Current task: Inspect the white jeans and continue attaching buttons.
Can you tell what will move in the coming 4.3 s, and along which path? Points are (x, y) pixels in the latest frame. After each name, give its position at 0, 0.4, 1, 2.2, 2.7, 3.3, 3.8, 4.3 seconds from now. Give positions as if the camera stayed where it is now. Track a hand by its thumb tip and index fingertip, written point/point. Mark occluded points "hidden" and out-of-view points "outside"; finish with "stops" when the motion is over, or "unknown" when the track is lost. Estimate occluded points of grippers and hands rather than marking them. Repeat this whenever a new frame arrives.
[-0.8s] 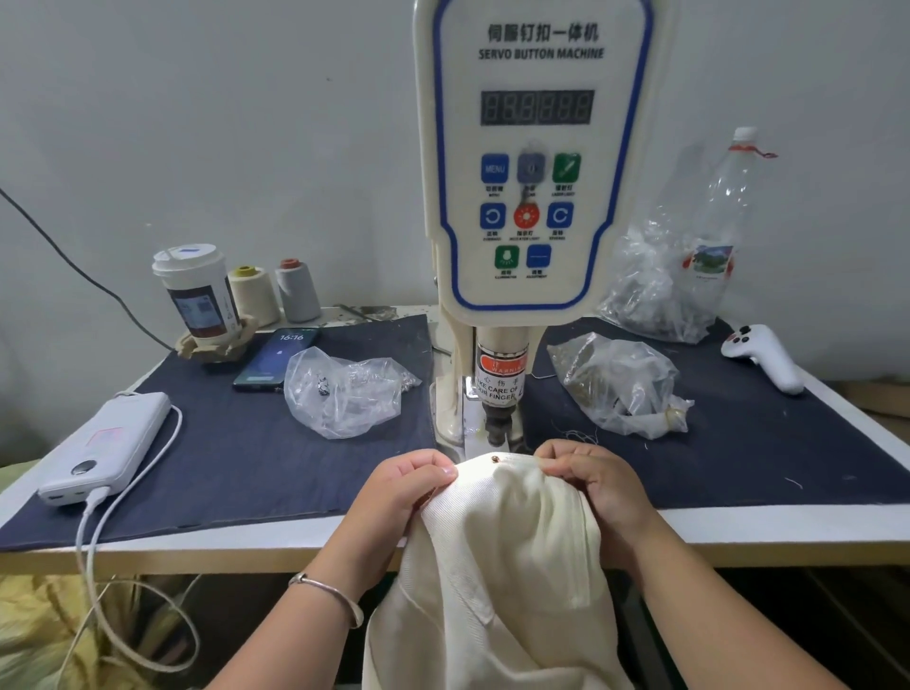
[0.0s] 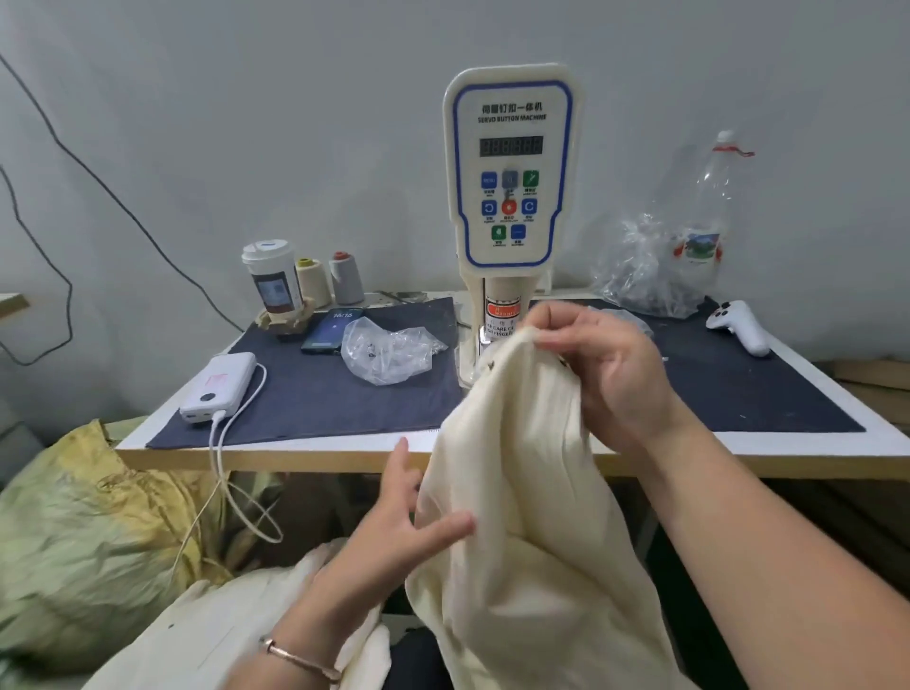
white jeans: (529, 534) (539, 557) (264, 395) hidden outside outside outside outside
left hand: (481, 523)/(418, 426) (494, 467)/(491, 447) (161, 255)/(197, 214) unknown
right hand: (531, 339)/(527, 350) (451, 262)/(434, 269) (190, 407)/(161, 338) outside (32, 663)/outside (191, 660)/(203, 666) (216, 661)/(213, 560) outside

